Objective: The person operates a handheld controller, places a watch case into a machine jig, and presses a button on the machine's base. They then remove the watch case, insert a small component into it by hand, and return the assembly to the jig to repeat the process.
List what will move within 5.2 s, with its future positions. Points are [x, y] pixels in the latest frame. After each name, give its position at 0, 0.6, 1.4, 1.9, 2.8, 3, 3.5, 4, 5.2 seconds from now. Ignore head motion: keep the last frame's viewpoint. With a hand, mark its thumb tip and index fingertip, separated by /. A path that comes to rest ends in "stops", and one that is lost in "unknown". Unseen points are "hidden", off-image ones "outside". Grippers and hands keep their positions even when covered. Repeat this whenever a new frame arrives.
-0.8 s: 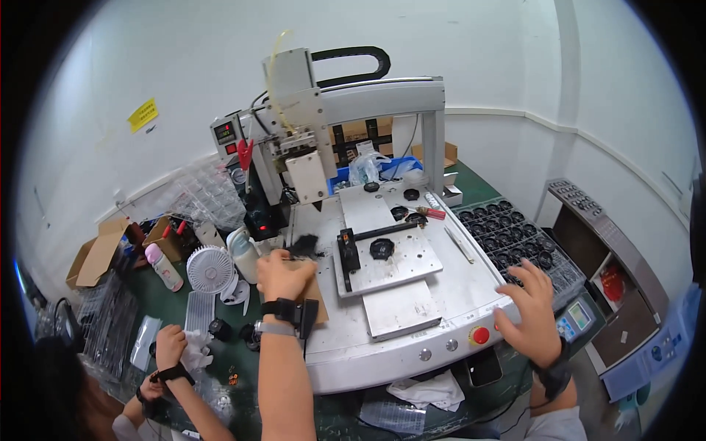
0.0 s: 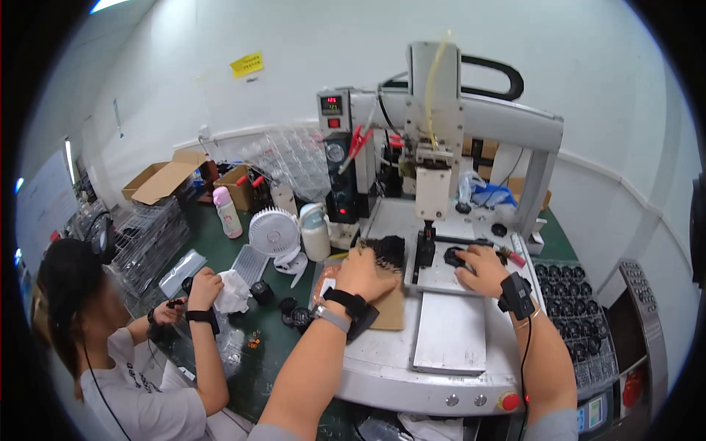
black round watch case: [455, 257] [453, 257] [457, 257] [466, 252] [455, 277] [459, 280] hidden hidden hidden
small black and orange component: hidden hidden hidden hidden hidden [424, 259] [424, 241] [428, 286] [419, 287]
left hand: [395, 285]/[369, 261] [403, 295]/[384, 273] [405, 295]/[388, 273] [403, 295]/[388, 274] [412, 267]/[407, 263] [423, 270]/[415, 266] [419, 260]/[411, 255] [430, 308]/[416, 296] [424, 308]/[410, 296]
right hand: [459, 273]/[459, 254] [458, 273]/[459, 255] [456, 267]/[466, 257] [466, 266]/[470, 247] [453, 265]/[455, 259] [450, 280]/[440, 266] [450, 283]/[437, 274] [452, 257]/[441, 255] [421, 270]/[418, 236]

